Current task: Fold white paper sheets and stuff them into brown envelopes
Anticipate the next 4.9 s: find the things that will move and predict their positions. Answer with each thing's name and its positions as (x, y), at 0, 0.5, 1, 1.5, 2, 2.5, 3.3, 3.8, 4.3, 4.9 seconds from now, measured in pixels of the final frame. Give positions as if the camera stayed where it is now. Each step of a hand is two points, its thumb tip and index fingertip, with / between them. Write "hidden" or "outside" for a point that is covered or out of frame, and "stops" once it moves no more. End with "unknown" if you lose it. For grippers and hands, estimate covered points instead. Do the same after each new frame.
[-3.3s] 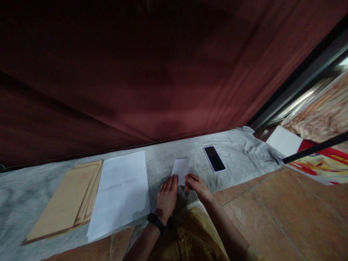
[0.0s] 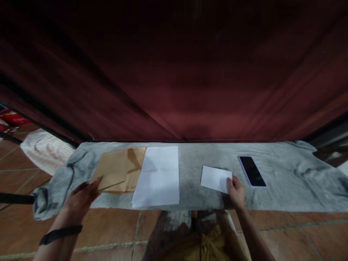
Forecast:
brown envelope: hidden (175, 178) (189, 181) (188, 192) (188, 190) (185, 190) (184, 189) (186, 189) (189, 186) (187, 183)
right hand: (229, 179)/(227, 177) (227, 183)/(227, 176) (206, 185)/(202, 187) (209, 195)/(206, 197) (208, 193)/(207, 194) (209, 195)/(207, 189) (207, 194)/(206, 197) (202, 189)/(200, 190) (202, 186)/(199, 183) (211, 186)/(208, 179)

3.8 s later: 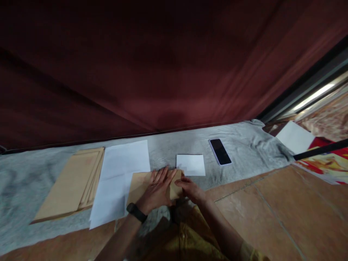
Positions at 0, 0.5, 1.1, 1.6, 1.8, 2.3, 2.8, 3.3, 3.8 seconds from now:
brown envelope: (156, 188) (156, 186) (151, 184) (152, 181) stops
left hand: (171, 201)/(175, 171) (171, 195)/(176, 169) (169, 188)/(172, 163) (165, 187)/(167, 161) (166, 187)/(167, 161) (166, 187)/(167, 162) (165, 188)/(167, 162) stops
right hand: (175, 182)/(174, 183) (174, 180)/(171, 176) (183, 177)/(181, 171) (202, 165)/(204, 159) (201, 165)/(205, 159) (199, 164)/(202, 164) unknown

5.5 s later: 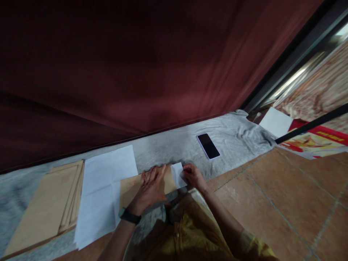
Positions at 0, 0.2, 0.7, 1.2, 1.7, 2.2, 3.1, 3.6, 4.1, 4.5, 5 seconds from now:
brown envelope: (148, 187) (150, 186) (150, 187) (149, 186) (148, 187) (148, 187) (149, 187) (149, 188) (150, 188) (150, 188) (175, 158)
left hand: (164, 196)/(164, 167) (165, 196)/(165, 167) (165, 197)/(166, 167) (164, 196)/(166, 167) (163, 195)/(165, 166) (162, 194)/(165, 167) (164, 194)/(168, 175) (167, 193)/(168, 173) (168, 194)/(170, 177) (167, 197)/(173, 184) (171, 188)/(177, 176)
right hand: (182, 173)/(182, 172) (180, 174)/(180, 174) (178, 176)/(177, 178) (176, 178)/(173, 180) (176, 178)/(173, 180) (174, 179)/(172, 180) (177, 175)/(175, 182) (175, 174)/(171, 177) unknown

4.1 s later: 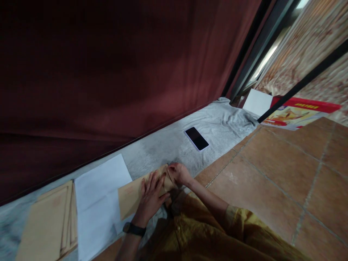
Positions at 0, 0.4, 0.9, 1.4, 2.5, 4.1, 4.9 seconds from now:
brown envelope: (146, 191) (146, 192) (166, 158) (165, 158) (165, 160) (163, 159) (178, 146)
left hand: (166, 192)/(165, 176) (165, 195)/(168, 182) (167, 186)/(170, 174) (168, 181)/(168, 177) (176, 189)/(179, 174) (168, 176)/(169, 178) (177, 166)/(177, 168)

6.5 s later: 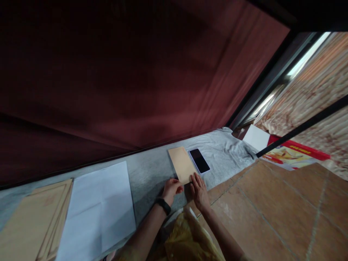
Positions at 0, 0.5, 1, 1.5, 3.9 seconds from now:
creased white paper sheet: (98, 206) (98, 206) (98, 206) (103, 210) (132, 196)
left hand: (184, 183)/(181, 184) (186, 182)/(181, 183) (183, 186)/(180, 182) (80, 249)/(60, 247) (94, 257)/(92, 235)
right hand: (192, 186)/(191, 176) (196, 185)/(189, 176) (193, 189)/(190, 179) (153, 207)/(148, 198) (154, 201)/(154, 200)

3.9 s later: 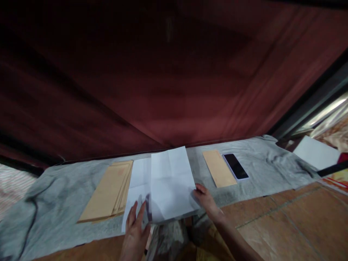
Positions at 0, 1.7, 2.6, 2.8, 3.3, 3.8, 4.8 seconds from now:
creased white paper sheet: (172, 182) (191, 189) (192, 187) (191, 180) (190, 175) stops
left hand: (146, 221)/(144, 204) (175, 194)/(174, 187) (170, 187)/(170, 185) (166, 184)/(166, 183) (190, 197)/(190, 184) (194, 196)/(192, 183) (190, 199)/(189, 187)
right hand: (192, 190)/(191, 191) (214, 193)/(203, 184) (211, 199)/(204, 187) (209, 185)/(207, 184) (207, 184)/(210, 172) (206, 182)/(206, 174) (192, 187)/(190, 177)

